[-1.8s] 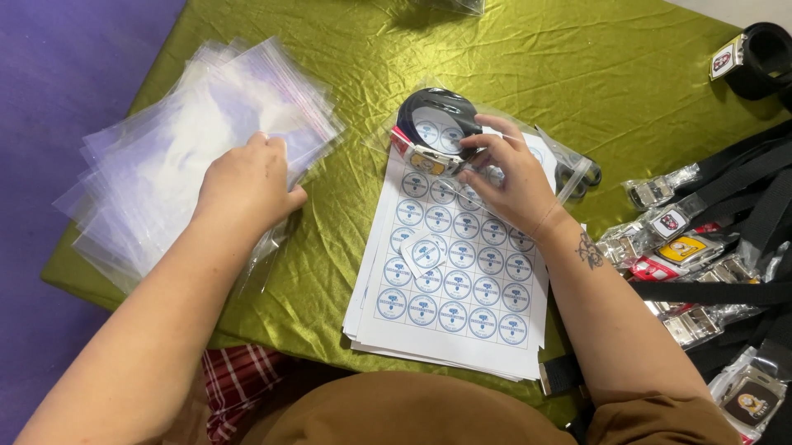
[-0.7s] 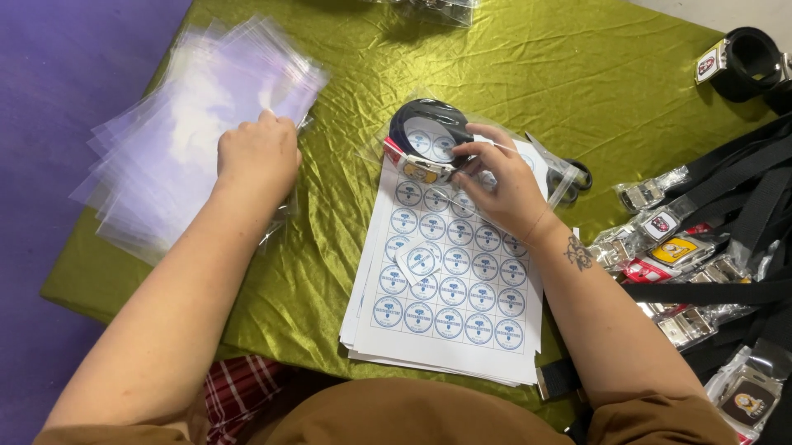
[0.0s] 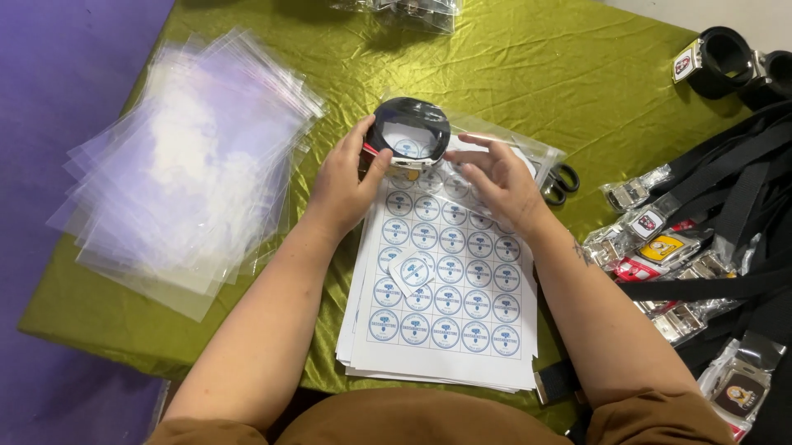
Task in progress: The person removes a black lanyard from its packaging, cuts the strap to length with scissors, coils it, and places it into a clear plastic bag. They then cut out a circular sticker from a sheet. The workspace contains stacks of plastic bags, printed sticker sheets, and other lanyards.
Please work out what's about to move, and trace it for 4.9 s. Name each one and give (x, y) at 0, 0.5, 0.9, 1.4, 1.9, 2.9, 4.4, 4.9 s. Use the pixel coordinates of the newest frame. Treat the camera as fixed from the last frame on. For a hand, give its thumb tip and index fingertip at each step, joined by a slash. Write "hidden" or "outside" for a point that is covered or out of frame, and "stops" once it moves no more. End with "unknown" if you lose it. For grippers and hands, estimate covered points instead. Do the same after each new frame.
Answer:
black-handled scissors: (554, 178) (554, 178) (540, 172) (648, 141) (524, 208) (490, 237) (467, 256) (465, 254)
small paper sticker with round blue logo: (413, 272) (413, 272) (411, 274) (417, 271) (458, 197) (424, 184) (439, 211) (437, 209)
left hand: (389, 152)/(374, 118) (402, 178)/(383, 113) (417, 270)/(404, 239) (412, 268)/(415, 251) (453, 211)/(453, 205) (433, 179)/(430, 184) (445, 215)/(420, 226) (443, 213)/(424, 220)
right hand: (461, 168)/(461, 149) (586, 116)/(588, 85) (550, 187)/(560, 176) (646, 146)/(645, 143) (482, 224)/(501, 212) (472, 259)/(467, 252) (461, 274)/(447, 269) (456, 271)/(449, 275)

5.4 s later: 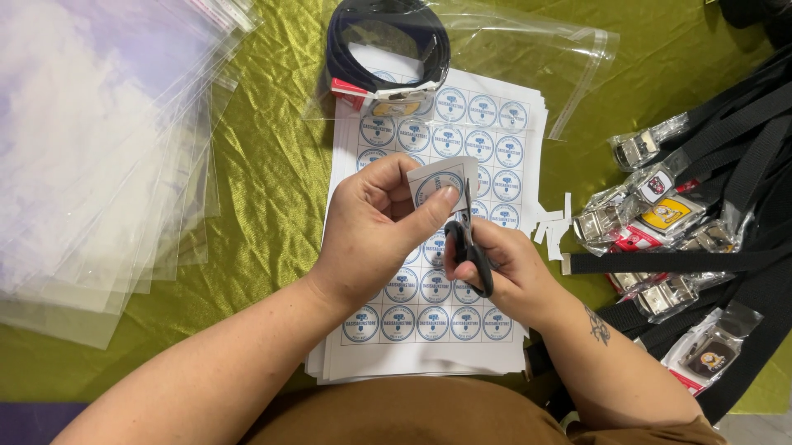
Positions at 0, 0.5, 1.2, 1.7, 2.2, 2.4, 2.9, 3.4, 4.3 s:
black-handled scissors: (468, 237) (462, 240) (469, 239) (474, 237) (482, 228) (481, 225) (460, 241) (467, 242) (467, 239)
small paper sticker with round blue logo: (442, 189) (429, 194) (442, 200) (445, 205) (459, 194) (450, 182) (417, 161) (440, 178) (442, 179)
left hand: (451, 197)/(423, 208) (436, 176)/(426, 182) (446, 189)/(428, 200) (453, 195)/(441, 199) (461, 204)/(435, 211) (451, 191)/(428, 190) (425, 163)/(400, 172) (445, 182)/(423, 196) (446, 184)/(429, 194)
right hand: (458, 267)/(450, 266) (451, 272)/(451, 267) (458, 269)/(454, 265) (463, 266)/(454, 263) (469, 254)/(464, 260) (468, 252)/(463, 253) (448, 274)/(450, 267) (467, 277)/(447, 262) (466, 270)/(448, 264)

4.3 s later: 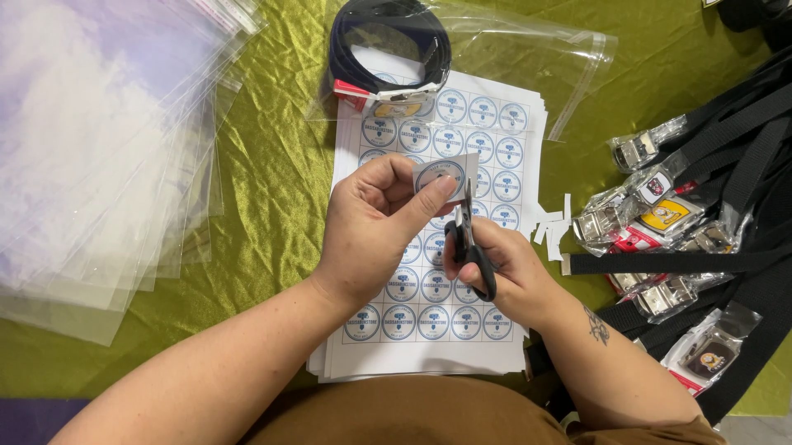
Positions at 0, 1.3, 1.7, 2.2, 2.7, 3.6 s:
black-handled scissors: (468, 240) (469, 239) (473, 239) (472, 234) (476, 230) (424, 234)
small paper sticker with round blue logo: (443, 180) (442, 198) (445, 202) (444, 200) (446, 202) (373, 136)
left hand: (447, 186)/(431, 196) (451, 192)/(434, 194) (458, 197)/(440, 201) (455, 196)/(442, 199) (458, 195)/(441, 200) (381, 128)/(371, 130)
right hand: (467, 270)/(449, 265) (462, 271)/(454, 266) (467, 269)/(455, 265) (461, 262)/(457, 264) (461, 258)/(459, 259) (446, 235)/(451, 186)

